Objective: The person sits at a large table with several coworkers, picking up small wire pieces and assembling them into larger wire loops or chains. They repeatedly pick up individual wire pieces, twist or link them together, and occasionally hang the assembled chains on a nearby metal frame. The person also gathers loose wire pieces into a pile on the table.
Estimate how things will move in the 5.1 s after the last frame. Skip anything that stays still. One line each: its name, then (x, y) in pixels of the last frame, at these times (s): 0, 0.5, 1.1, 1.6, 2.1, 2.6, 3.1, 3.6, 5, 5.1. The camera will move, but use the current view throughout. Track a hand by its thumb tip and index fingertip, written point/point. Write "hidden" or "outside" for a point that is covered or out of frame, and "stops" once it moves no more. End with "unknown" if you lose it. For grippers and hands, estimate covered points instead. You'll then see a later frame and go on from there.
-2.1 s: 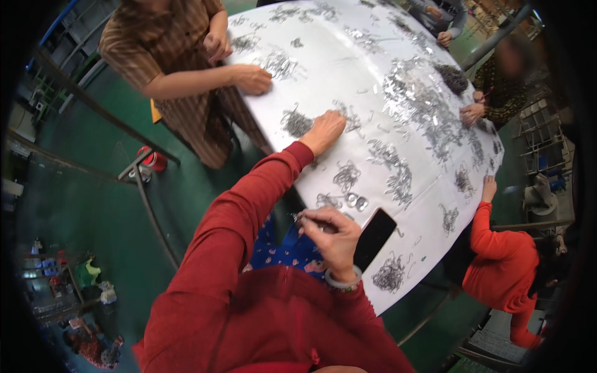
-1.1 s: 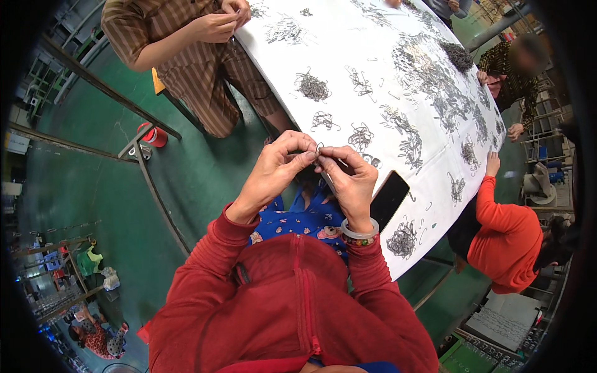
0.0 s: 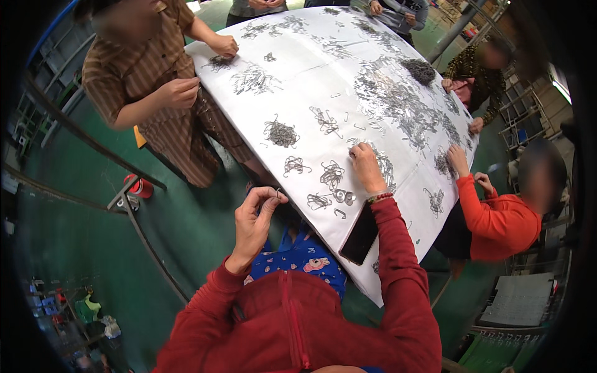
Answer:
linked wire hook chain: (279, 194) (298, 208) (298, 214) (298, 218) (291, 229) (291, 222) (290, 226) (299, 215) (299, 209) (300, 210)
left hand: (276, 197)/(278, 195) (292, 211)/(291, 207) (312, 150)/(311, 147) (321, 140)/(322, 134) (323, 132)/(323, 128) (321, 132)/(321, 131) (320, 151)/(319, 149) (295, 219)/(294, 213) (294, 214)/(294, 209) (293, 214)/(293, 209)
right hand: (352, 156)/(352, 154) (306, 205)/(302, 195) (301, 217)/(299, 207) (300, 220)/(298, 212) (293, 227)/(291, 219) (294, 226)/(291, 217) (297, 223)/(296, 217) (303, 218)/(303, 209) (306, 207)/(303, 194) (306, 205)/(304, 192)

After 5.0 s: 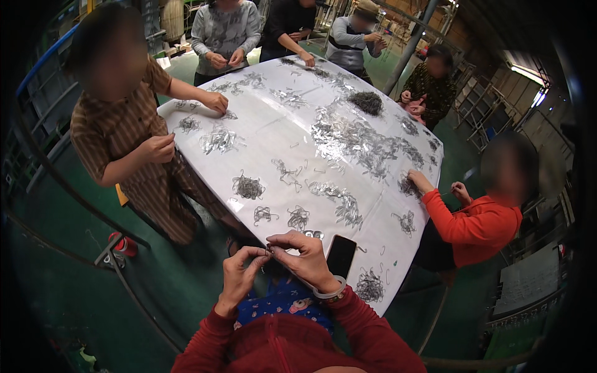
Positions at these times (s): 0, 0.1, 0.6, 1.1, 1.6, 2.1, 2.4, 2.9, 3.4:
linked wire hook chain: (269, 251) (269, 252) (264, 257) (268, 255) (261, 262) (254, 251) (261, 247) (266, 246) (271, 250)
left hand: (265, 257)/(265, 252) (264, 257)/(264, 252) (259, 255)/(256, 244) (284, 178)/(284, 178) (266, 204)/(267, 202) (250, 244)/(250, 240) (251, 244)/(252, 242) (262, 247)/(262, 244) (264, 254)/(262, 250)
right hand: (274, 248)/(269, 237) (273, 247)/(270, 235) (272, 256)/(269, 247) (269, 257)/(266, 249) (269, 252)/(267, 245) (261, 250)/(257, 242) (313, 201)/(311, 196) (305, 198)/(303, 195) (274, 243)/(272, 236)

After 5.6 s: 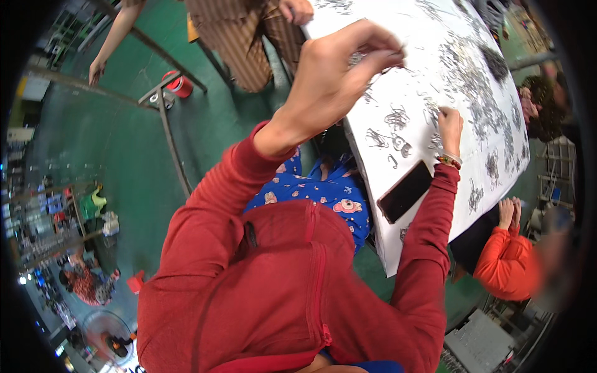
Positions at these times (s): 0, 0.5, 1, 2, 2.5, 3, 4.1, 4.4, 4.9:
linked wire hook chain: (384, 73) (319, 54) (122, 176) (22, 197) (22, 162) hidden hidden hidden hidden
linked wire hook chain: hidden hidden hidden hidden hidden hidden hidden (398, 65) (406, 120)
bunch of flat metal pieces: hidden (437, 113) hidden hidden hidden hidden (379, 172) (426, 166) (404, 132)
left hand: (386, 57)/(390, 51) outside unknown
right hand: (440, 109)/(440, 103) (437, 117)/(437, 107) (438, 98)/(440, 101) (488, 51)/(485, 46) unknown

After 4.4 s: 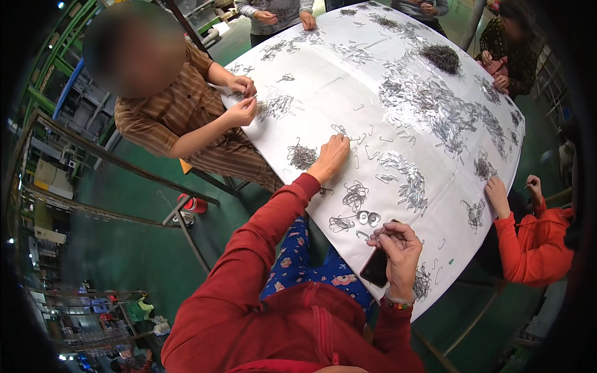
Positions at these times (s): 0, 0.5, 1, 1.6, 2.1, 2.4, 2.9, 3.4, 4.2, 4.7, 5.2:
linked wire hook chain: (347, 140) (352, 203) (341, 213) (315, 216) (324, 229) (345, 208) (358, 214) (329, 220) (282, 228) (297, 238) (294, 247)
bunch of flat metal pieces: (381, 237) (356, 213) hidden hidden hidden hidden hidden hidden hidden hidden hidden
left hand: (346, 148)/(343, 146) (346, 204)/(348, 200) (331, 213)/(333, 209) (310, 218)/(312, 215) (317, 231)/(317, 226) (322, 192)/(326, 184) (340, 162)/(340, 160) (323, 220)/(324, 216) (276, 226)/(277, 222) (291, 241)/(294, 236) (277, 221)/(281, 206)
right hand: (381, 235)/(383, 225) (354, 209)/(355, 201) (349, 220)/(351, 207) (386, 176)/(383, 159) (327, 228)/(333, 205) (347, 211)/(350, 201) (361, 211)/(364, 201) (331, 224)/(332, 214) (393, 171)/(390, 167) (301, 235)/(304, 203) (296, 251)/(293, 242)

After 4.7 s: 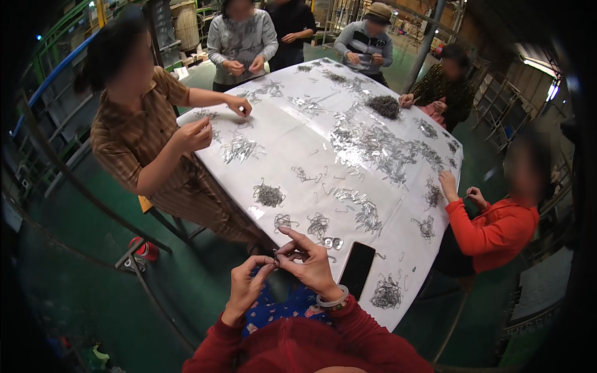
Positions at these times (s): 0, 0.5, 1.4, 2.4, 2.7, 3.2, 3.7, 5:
linked wire hook chain: (276, 259) (275, 267) (274, 256) (272, 256) (278, 261) (282, 266) (277, 278) (286, 269)
left hand: (270, 264)/(272, 259) (255, 246)/(257, 233) (270, 246)/(271, 242) (267, 256)/(268, 253) (271, 262)/(272, 260) (274, 271)/(274, 266) (307, 223)/(309, 219) (283, 262)/(282, 258)
right hand: (281, 255)/(282, 225) (277, 271)/(274, 262) (278, 266)/(275, 257) (361, 228)/(360, 226) (328, 235)/(326, 227) (288, 266)/(286, 256) (280, 284)/(277, 276) (309, 260)/(306, 250)

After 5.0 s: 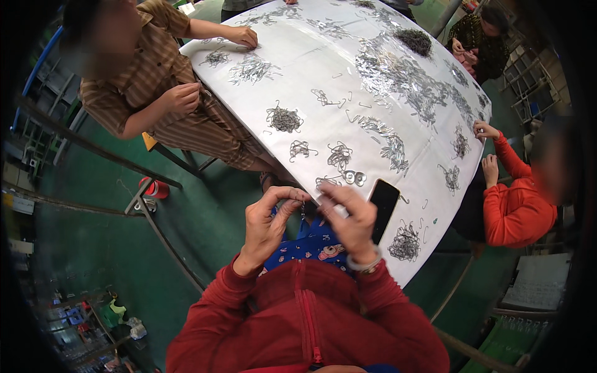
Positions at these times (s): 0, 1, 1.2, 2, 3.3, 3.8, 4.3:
linked wire hook chain: (303, 208) (304, 198) (304, 200) (305, 209) (303, 198) (295, 198) (299, 194)
left hand: (299, 200)/(299, 195) (295, 206)/(296, 200) (296, 207)/(296, 201) (331, 107)/(328, 105) (294, 195)/(296, 191) (292, 194)/(293, 191) (291, 199)/(291, 194)
right hand: (329, 198)/(327, 185) (311, 193)/(308, 182) (308, 199)/(306, 189) (307, 211)/(305, 201) (360, 116)/(351, 105) (348, 133)/(345, 125) (304, 194)/(302, 181)

